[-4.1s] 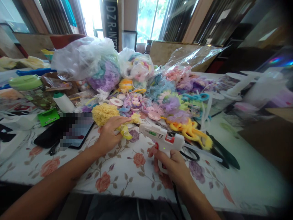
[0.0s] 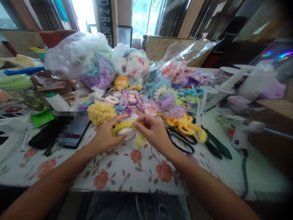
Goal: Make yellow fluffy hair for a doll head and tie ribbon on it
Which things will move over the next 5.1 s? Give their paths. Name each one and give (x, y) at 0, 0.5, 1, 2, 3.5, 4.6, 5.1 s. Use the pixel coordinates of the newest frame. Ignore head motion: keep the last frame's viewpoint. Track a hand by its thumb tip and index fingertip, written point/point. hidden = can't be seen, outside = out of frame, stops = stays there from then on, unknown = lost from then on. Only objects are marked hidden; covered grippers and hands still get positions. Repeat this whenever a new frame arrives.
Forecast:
white doll head with yellow fluffy hair: (125, 130) (127, 132) (127, 133) (129, 137) (128, 134) (131, 131) (145, 123)
left hand: (125, 134)/(128, 115) (127, 136)/(128, 116) (128, 136)/(128, 116) (129, 140)/(130, 118) (129, 137)/(129, 117) (130, 133)/(128, 114) (142, 128)/(137, 112)
right hand: (134, 123)/(136, 126) (137, 125)/(137, 128) (138, 128)/(138, 129) (141, 129)/(139, 126) (139, 128)/(139, 125) (144, 124)/(140, 118) (144, 130)/(143, 123)

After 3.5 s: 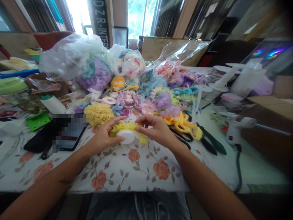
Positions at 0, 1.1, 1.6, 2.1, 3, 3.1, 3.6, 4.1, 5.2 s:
white doll head with yellow fluffy hair: (125, 134) (127, 131) (141, 123) (139, 130) (137, 131) (138, 130) (137, 133) (137, 135) (135, 138)
left hand: (126, 137)/(125, 117) (126, 133)/(125, 114) (139, 127)/(134, 112) (130, 128)/(129, 123) (130, 128)/(128, 124) (129, 125)/(129, 121) (131, 129)/(130, 127) (132, 132)/(130, 130) (134, 135)/(129, 132)
right hand: (136, 128)/(136, 125) (140, 123)/(136, 118) (141, 129)/(140, 122) (139, 138)/(136, 127) (138, 140)/(137, 128) (139, 139)/(137, 127) (137, 141)/(137, 130) (136, 143)/(137, 133) (136, 146)/(136, 139)

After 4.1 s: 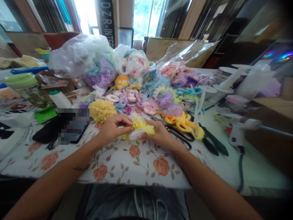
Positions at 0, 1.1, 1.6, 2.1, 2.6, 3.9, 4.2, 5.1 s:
white doll head with yellow fluffy hair: (139, 131) (137, 133) (142, 121) (141, 121) (141, 123) (140, 124) stops
left hand: (134, 128)/(132, 126) (136, 130)/(132, 127) (123, 114)/(125, 113) (121, 116)/(118, 120) (126, 114)/(125, 115) (130, 118)/(129, 115) (130, 121)/(130, 120) (132, 124)/(131, 118)
right hand: (138, 138)/(139, 130) (137, 141)/(138, 135) (141, 125)/(143, 121) (141, 127)/(143, 120) (140, 128)/(143, 124) (140, 129)/(139, 123) (140, 133)/(138, 125) (141, 133)/(141, 128)

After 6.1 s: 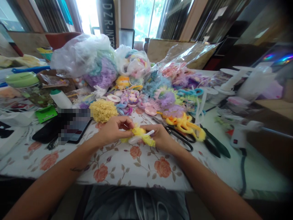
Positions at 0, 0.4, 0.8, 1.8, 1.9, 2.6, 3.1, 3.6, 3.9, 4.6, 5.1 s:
white doll head with yellow fluffy hair: (138, 136) (136, 133) (140, 127) (142, 126) (142, 125) (148, 117) (142, 122) (141, 125) (143, 123) (141, 125) (146, 119)
left hand: (134, 133)/(132, 129) (133, 123)/(131, 122) (129, 116)/(129, 114) (133, 124)/(136, 122) (130, 120)/(134, 118) (136, 133)/(133, 137) (127, 115)/(124, 117) (119, 110)/(117, 120) (131, 123)/(138, 121) (131, 121)/(135, 108) (136, 130)/(136, 137)
right hand: (138, 143)/(135, 135) (138, 142)/(140, 140) (140, 131)/(139, 128) (142, 130)/(139, 120) (142, 130)/(139, 120) (147, 119)/(147, 118) (143, 125)/(146, 129) (142, 130)/(143, 127) (144, 128)/(141, 119) (143, 130)/(139, 121) (144, 122)/(144, 122)

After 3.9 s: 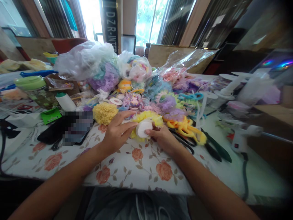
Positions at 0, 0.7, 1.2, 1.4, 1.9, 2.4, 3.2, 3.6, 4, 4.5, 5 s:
white doll head with yellow fluffy hair: (145, 126) (143, 128) (147, 122) (148, 121) (147, 122) (148, 121) (146, 126) (146, 126) (144, 125) (152, 118) (151, 119)
left hand: (134, 126)/(140, 124) (134, 124)/(137, 112) (138, 133)/(139, 139) (131, 123)/(130, 131) (127, 115)/(125, 118) (134, 123)/(130, 125) (136, 132)/(144, 119) (138, 139)/(140, 113) (134, 129)/(137, 129) (127, 118)/(124, 129) (132, 123)/(133, 123)
right hand: (145, 131)/(142, 122) (145, 133)/(141, 124) (146, 125)/(146, 125) (148, 122)/(147, 120) (147, 124)/(146, 122) (148, 123)/(147, 120) (146, 132)/(143, 123) (146, 131)/(144, 123) (145, 129)/(145, 129) (154, 119)/(151, 117) (153, 119)/(151, 118)

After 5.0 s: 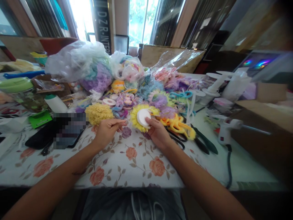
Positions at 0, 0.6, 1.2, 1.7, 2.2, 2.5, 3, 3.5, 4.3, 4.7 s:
white doll head with yellow fluffy hair: (144, 117) (143, 118) (138, 125) (136, 127) (134, 123) (134, 123) (136, 127) (134, 129) (129, 125) (129, 125)
left hand: (125, 122)/(126, 122) (122, 151)/(131, 142) (127, 124)/(124, 115) (134, 133)/(128, 115) (131, 128)/(124, 110) (132, 129)/(126, 111) (125, 120)/(133, 121) (127, 123)/(132, 123) (130, 127)/(131, 120) (130, 127)/(130, 120)
right hand: (145, 118)/(143, 117) (145, 119)/(142, 116) (138, 129)/(138, 122) (139, 124)/(140, 117) (136, 130)/(140, 116) (137, 127)/(142, 115) (141, 123)/(144, 112) (139, 125)/(141, 112) (149, 116)/(149, 122) (146, 119)/(147, 121)

